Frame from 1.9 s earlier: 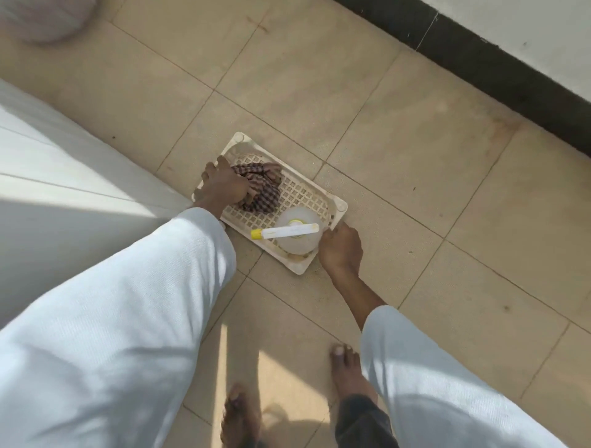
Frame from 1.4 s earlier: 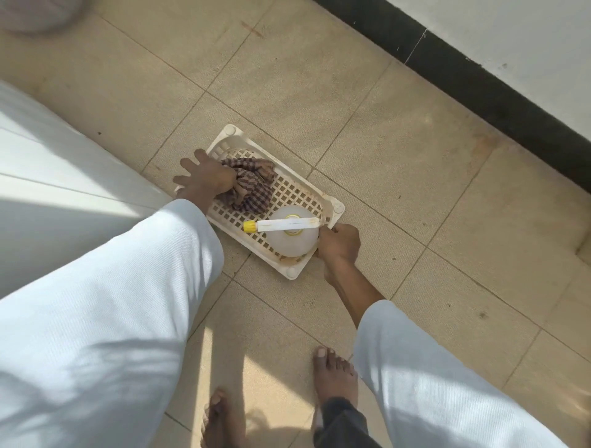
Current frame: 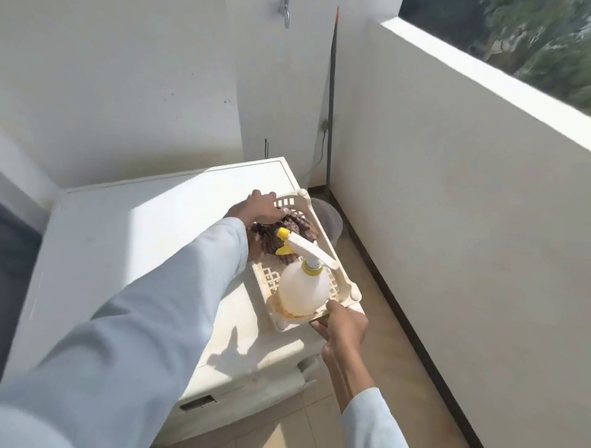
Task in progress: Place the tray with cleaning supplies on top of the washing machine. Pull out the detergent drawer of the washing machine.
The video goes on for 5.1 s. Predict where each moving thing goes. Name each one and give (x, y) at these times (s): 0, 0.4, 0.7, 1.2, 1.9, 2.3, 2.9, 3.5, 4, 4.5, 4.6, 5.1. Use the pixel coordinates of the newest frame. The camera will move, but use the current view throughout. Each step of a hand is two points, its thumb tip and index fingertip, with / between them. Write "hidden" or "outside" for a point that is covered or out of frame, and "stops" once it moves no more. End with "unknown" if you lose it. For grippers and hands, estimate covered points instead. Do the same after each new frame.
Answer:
spray bottle with yellow nozzle: (306, 280) (300, 270) (299, 270) stops
white detergent drawer with blue insert: hidden hidden hidden (90, 441) (97, 441) (98, 441) outside outside outside outside outside outside
left hand: (286, 209)/(271, 199) (281, 206)/(266, 200) (279, 210)/(266, 200) (181, 302)/(172, 286) (64, 434)/(97, 425) outside/(98, 429) outside outside outside outside outside outside
right hand: (327, 310)/(327, 311) (322, 298)/(322, 302) (320, 295)/(321, 302) (268, 335)/(262, 352) (100, 426)/(102, 433) (100, 436)/(107, 433) outside outside outside/(130, 424) (101, 438)/(124, 438) (100, 440)/(124, 439) outside

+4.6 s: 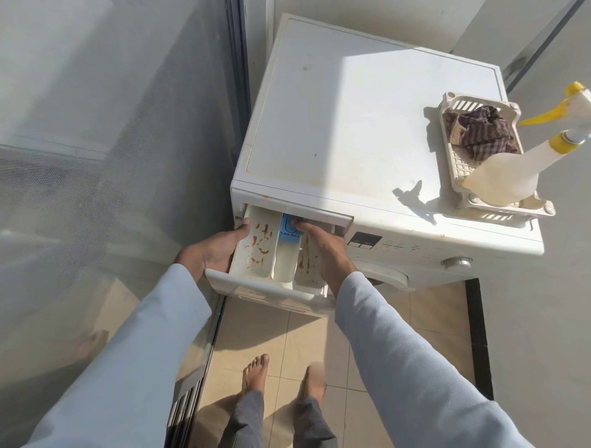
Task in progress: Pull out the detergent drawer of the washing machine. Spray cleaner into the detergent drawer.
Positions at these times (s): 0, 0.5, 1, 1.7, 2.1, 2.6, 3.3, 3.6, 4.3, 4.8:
spray bottle with yellow nozzle: (522, 168) (522, 168) (522, 168) (522, 168) (522, 168) (507, 164) (538, 37) (570, 29) outside outside
white detergent drawer with blue insert: (283, 256) (279, 298) (405, 140) (492, 8) (455, 7) (456, 31) (437, 20) (422, 15) (429, 20) (418, 8)
left hand: (251, 223)/(267, 240) (243, 264)/(259, 282) outside/(333, 48) outside outside outside (414, 3)/outside outside (408, 5)/outside outside
right hand: (296, 222)/(310, 232) (292, 262)/(305, 273) (493, 75)/(461, 113) outside/(526, 27) outside (538, 100)/(550, 92) outside outside outside (536, 23)/(536, 8)

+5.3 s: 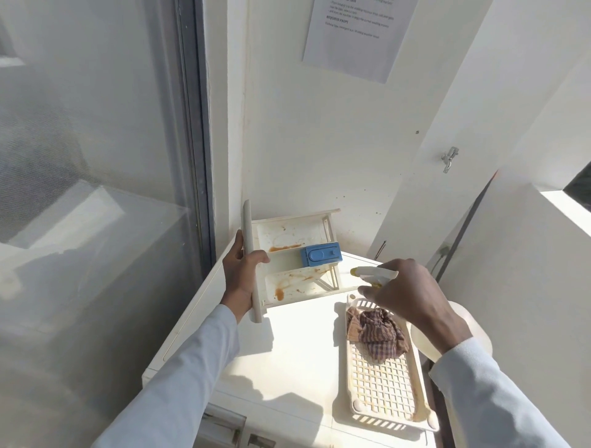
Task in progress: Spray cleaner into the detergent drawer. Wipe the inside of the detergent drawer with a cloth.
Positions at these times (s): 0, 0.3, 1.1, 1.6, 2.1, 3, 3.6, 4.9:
spray bottle with yellow nozzle: (434, 323) (446, 324) (406, 304) (392, 357) (387, 367) stops
brown checkered cloth: (377, 333) (377, 333) (377, 333) (377, 333) (377, 333) (399, 298) (381, 324) (319, 255)
white detergent drawer with blue insert: (293, 259) (294, 258) (299, 271) (302, 279) (314, 276) (304, 271) (305, 276) (319, 279)
left hand: (267, 260)/(259, 235) (269, 258)/(262, 233) (270, 270)/(265, 240) (278, 279)/(276, 255) (289, 275)/(286, 254) (280, 271)/(277, 250) (283, 274)/(275, 253) (292, 281)/(290, 256)
right hand: (362, 288)/(369, 272) (373, 289)/(380, 269) (359, 255)/(368, 256) (387, 319)/(393, 313) (394, 380)/(388, 336) (405, 289)/(403, 292) (388, 323)/(398, 321) (309, 262)/(337, 255)

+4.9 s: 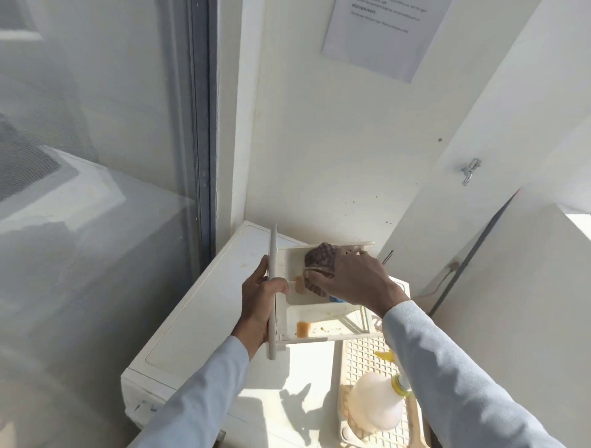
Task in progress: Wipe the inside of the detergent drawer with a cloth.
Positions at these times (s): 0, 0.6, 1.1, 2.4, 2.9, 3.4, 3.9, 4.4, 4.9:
brown checkered cloth: (319, 266) (308, 258) (311, 256) (318, 243) (320, 251) (333, 252) (317, 251) (354, 242) (353, 279)
white detergent drawer with blue insert: (317, 293) (323, 289) (320, 287) (329, 276) (324, 283) (329, 285) (336, 284) (337, 283) (322, 273)
left hand: (287, 292)/(288, 264) (290, 287)/(292, 263) (288, 284)/(290, 265) (300, 273)/(300, 243) (295, 281)/(297, 256) (301, 283)/(303, 255) (305, 282)/(310, 255) (304, 281)/(304, 252) (296, 273)/(292, 264)
right hand: (307, 273)/(339, 267) (304, 262)/(309, 266) (328, 262)/(329, 252) (359, 239)/(371, 240) (340, 256)/(332, 245) (329, 258)/(351, 261) (318, 253)/(325, 261) (374, 232)/(358, 237) (364, 279)/(353, 262)

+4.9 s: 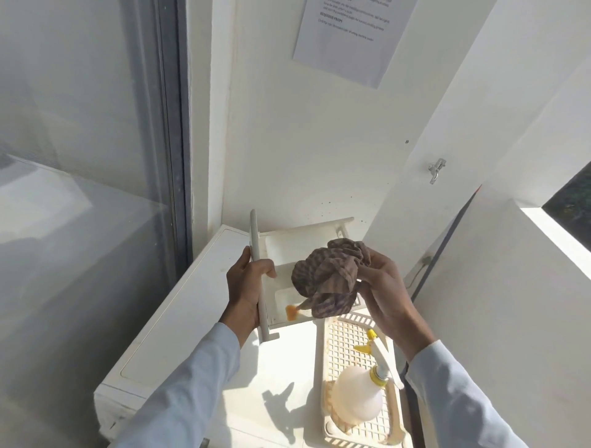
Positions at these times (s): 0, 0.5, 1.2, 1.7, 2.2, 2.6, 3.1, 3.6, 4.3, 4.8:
brown checkered cloth: (331, 276) (312, 303) (305, 296) (310, 288) (301, 293) (319, 292) (316, 302) (311, 303) (312, 294) (315, 296)
white detergent drawer with blue insert: (301, 272) (294, 273) (285, 269) (290, 265) (311, 264) (302, 265) (300, 272) (314, 274) (311, 268) (315, 271)
left hand: (275, 274)/(271, 265) (268, 275)/(263, 268) (261, 274)/(255, 270) (268, 272)/(260, 262) (288, 264)/(282, 238) (276, 271)/(269, 259) (274, 277)/(267, 268) (284, 278)/(283, 258) (285, 272)/(279, 264) (293, 275)/(287, 249)
right hand: (340, 276)/(330, 260) (351, 266)/(342, 252) (325, 309)/(323, 287) (313, 302)/(327, 294) (292, 305)/(321, 322) (359, 282)/(361, 278) (366, 284)/(361, 287) (281, 318)/(318, 319) (306, 302)/(343, 306) (304, 310)/(334, 287)

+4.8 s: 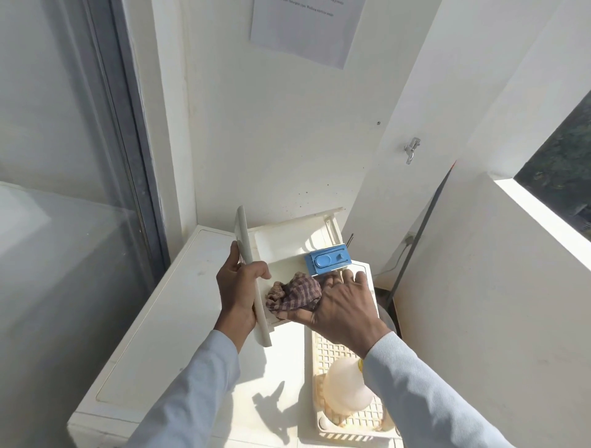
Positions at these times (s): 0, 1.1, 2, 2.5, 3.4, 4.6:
brown checkered cloth: (295, 294) (290, 309) (290, 306) (308, 300) (370, 223) (341, 322)
white detergent drawer with blue insert: (293, 268) (292, 277) (300, 281) (301, 269) (300, 285) (254, 291)
left hand: (269, 275)/(262, 247) (268, 282)/(260, 254) (273, 282)/(267, 266) (274, 271)/(267, 249) (270, 286)/(258, 250) (234, 300)/(216, 277)
right hand: (284, 310)/(315, 282) (280, 332)/(294, 297) (298, 328)/(296, 325) (313, 311)/(329, 304) (375, 229)/(370, 226) (359, 337)/(363, 325)

